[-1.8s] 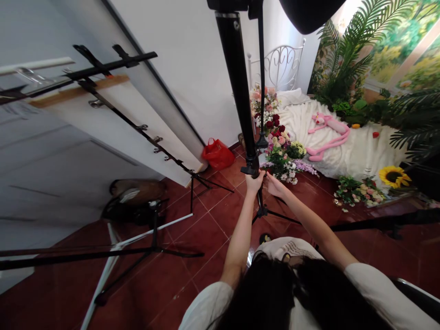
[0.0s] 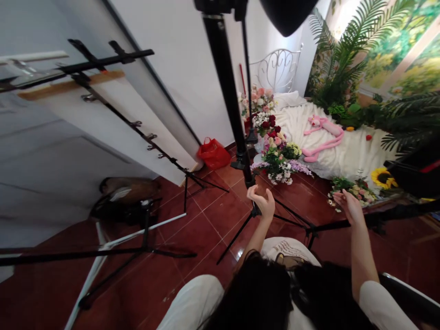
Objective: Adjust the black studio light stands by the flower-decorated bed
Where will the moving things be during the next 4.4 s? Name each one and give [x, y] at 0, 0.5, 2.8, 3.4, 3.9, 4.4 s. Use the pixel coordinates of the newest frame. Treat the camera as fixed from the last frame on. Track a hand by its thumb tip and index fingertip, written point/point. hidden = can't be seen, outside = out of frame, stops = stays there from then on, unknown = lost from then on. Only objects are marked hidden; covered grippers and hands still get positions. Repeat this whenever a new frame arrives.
black light stand with bowl reflector lamp: [237, 128] [261, 162] stops
black light stand with bare strobe head: [399, 213] [399, 213] [395, 210] [407, 202] [432, 202] [419, 204]
left hand: [266, 188]/[256, 186] [348, 194]/[346, 194] unknown
right hand: [341, 188]/[340, 194] [356, 218]/[349, 222] [377, 203]/[395, 203] [395, 191]/[427, 197] [414, 196]/outside [378, 223]/[382, 233]

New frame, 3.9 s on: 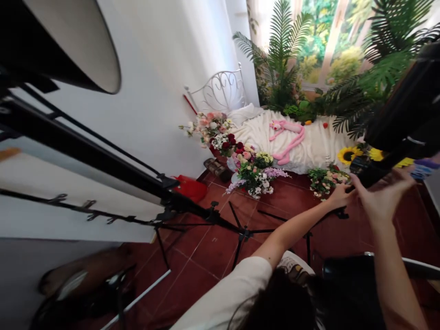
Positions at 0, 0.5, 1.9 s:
black light stand with bare strobe head: [371, 174] [368, 177] [361, 178]
right hand: [351, 178]/[390, 171] [341, 209]/[349, 216] [345, 212]/[351, 226]

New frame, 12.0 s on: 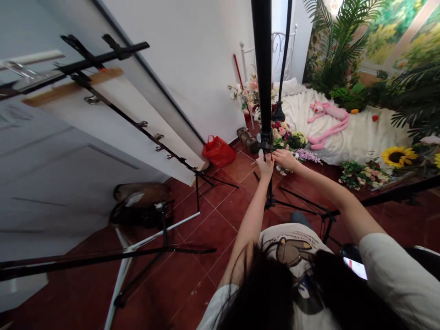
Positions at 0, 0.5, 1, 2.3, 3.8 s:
left hand: [265, 151]/[272, 161] [265, 151]/[271, 162] [266, 150]/[272, 160] [260, 161]/[267, 162] [259, 162]/[266, 162]
right hand: [273, 160]/[272, 161] [275, 163]/[266, 155] [276, 160]/[272, 154] [265, 160]/[266, 148] [268, 155]/[275, 161]

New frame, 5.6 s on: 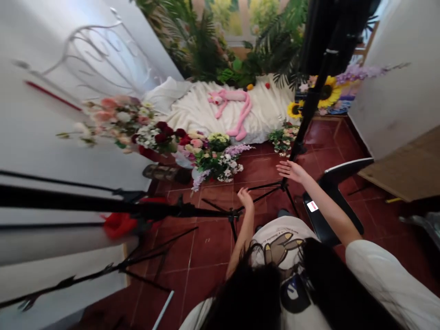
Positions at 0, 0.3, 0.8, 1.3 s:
right hand: [286, 162]/[280, 165] [310, 154]/[301, 158] [302, 152]/[296, 154] [302, 148]/[303, 157]

